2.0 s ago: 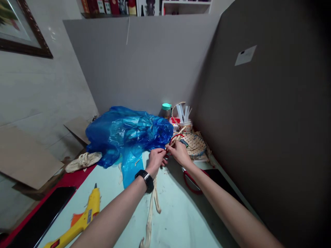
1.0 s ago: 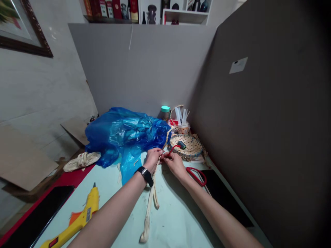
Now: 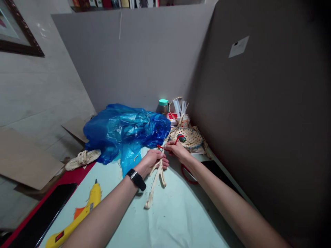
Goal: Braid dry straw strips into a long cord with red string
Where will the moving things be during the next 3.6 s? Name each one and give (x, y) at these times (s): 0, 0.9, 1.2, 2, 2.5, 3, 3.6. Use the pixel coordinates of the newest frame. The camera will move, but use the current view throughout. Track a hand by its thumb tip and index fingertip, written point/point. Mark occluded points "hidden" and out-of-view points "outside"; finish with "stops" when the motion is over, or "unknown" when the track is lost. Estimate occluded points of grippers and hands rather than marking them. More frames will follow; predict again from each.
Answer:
braided straw cord: (163, 148) (162, 145) (165, 141) (167, 135) (163, 141) (158, 142) (167, 142)
red string: (175, 143) (169, 149) (166, 147) (148, 136) (155, 134) (157, 136) hidden
left hand: (164, 156)/(166, 155) (162, 150)/(161, 147) (161, 150)/(162, 148) (163, 144)/(160, 149) (162, 147)/(161, 148) (162, 148)/(160, 148) (164, 149)/(164, 149)
right hand: (164, 147)/(167, 148) (166, 156)/(163, 157) (163, 154)/(161, 157) (147, 142)/(149, 141) (168, 145)/(161, 145) (164, 147)/(158, 146) (164, 157)/(163, 156)

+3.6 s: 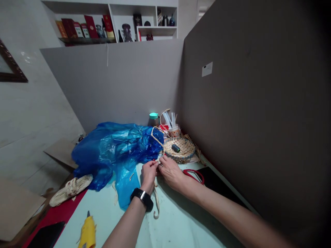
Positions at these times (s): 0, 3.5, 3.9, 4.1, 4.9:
braided straw cord: (162, 155) (152, 156) (153, 158) (155, 159) (156, 157)
red string: hidden (149, 161) (156, 163) (157, 175) (155, 162)
left hand: (160, 163)/(160, 163) (151, 157)/(155, 157) (156, 160)/(156, 161) (156, 168)/(155, 167) (155, 166)/(155, 167)
right hand: (161, 172)/(161, 171) (152, 162)/(153, 157) (161, 165)/(159, 163) (167, 158)/(165, 160) (160, 167)/(158, 164)

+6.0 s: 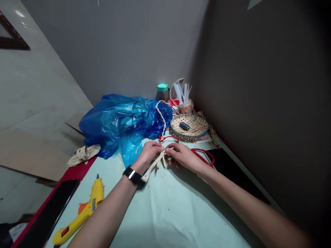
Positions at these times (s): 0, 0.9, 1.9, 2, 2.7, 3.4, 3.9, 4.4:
left hand: (165, 150)/(163, 149) (166, 153)/(164, 149) (160, 152)/(161, 157) (159, 152)/(160, 157) (168, 162)/(171, 165) (164, 154)/(164, 156) (163, 153)/(161, 158) (164, 153)/(160, 158)
right hand: (165, 150)/(164, 155) (167, 155)/(167, 157) (164, 150)/(166, 157) (164, 151)/(166, 157) (162, 151)/(163, 157) (162, 154)/(161, 161) (164, 155)/(164, 163) (164, 155)/(168, 163)

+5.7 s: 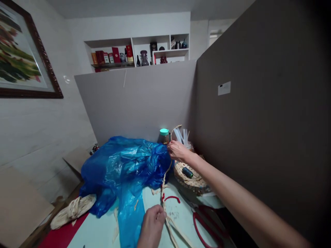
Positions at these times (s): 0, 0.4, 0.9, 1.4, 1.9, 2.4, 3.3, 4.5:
right hand: (171, 152)/(170, 155) (170, 149)/(167, 149) (167, 156)/(164, 158) (162, 151)/(161, 150) (165, 163)/(162, 162) (163, 168)/(160, 169) (159, 158)/(159, 153) (160, 155)/(160, 157)

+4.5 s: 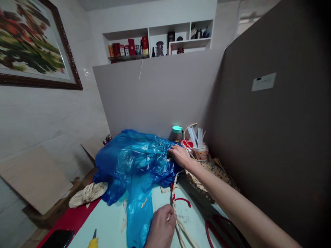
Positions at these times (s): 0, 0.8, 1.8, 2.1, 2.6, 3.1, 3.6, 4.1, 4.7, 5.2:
loose dry straw strips: hidden hidden (172, 152) (171, 151) (177, 150) (172, 152) (171, 153) (169, 156) (175, 152) (189, 142)
left hand: (175, 214)/(175, 220) (176, 214)/(174, 220) (175, 214)/(174, 221) (174, 214)/(174, 220) (173, 214)/(173, 220) (172, 219)/(176, 213) (170, 158)/(171, 147) (160, 158)/(164, 155) (158, 166)/(164, 165) (157, 166)/(164, 164)
right hand: (171, 153)/(171, 155) (169, 155)/(168, 157) (174, 148)/(173, 149) (175, 148)/(175, 150) (182, 147)/(181, 149) (178, 153)/(176, 153) (178, 154)/(176, 154) (176, 156)/(173, 156) (185, 150)/(182, 152) (219, 142)/(215, 140)

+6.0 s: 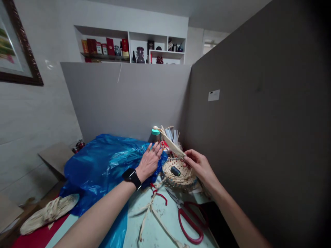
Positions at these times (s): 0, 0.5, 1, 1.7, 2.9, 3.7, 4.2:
loose dry straw strips: (172, 145) (173, 147) (166, 149) (180, 171) (188, 183) (184, 181) (184, 185)
left hand: (157, 156)/(163, 148) (150, 163)/(151, 164) (148, 159)/(149, 159) (187, 180)/(185, 178) (193, 180)/(188, 172) (186, 184)/(186, 179) (186, 187)/(188, 182)
right hand: (183, 157)/(183, 157) (184, 158)/(184, 159) (187, 158)/(183, 156) (199, 152)/(196, 145) (189, 185)/(189, 183) (186, 184)/(186, 184) (186, 187)/(187, 189)

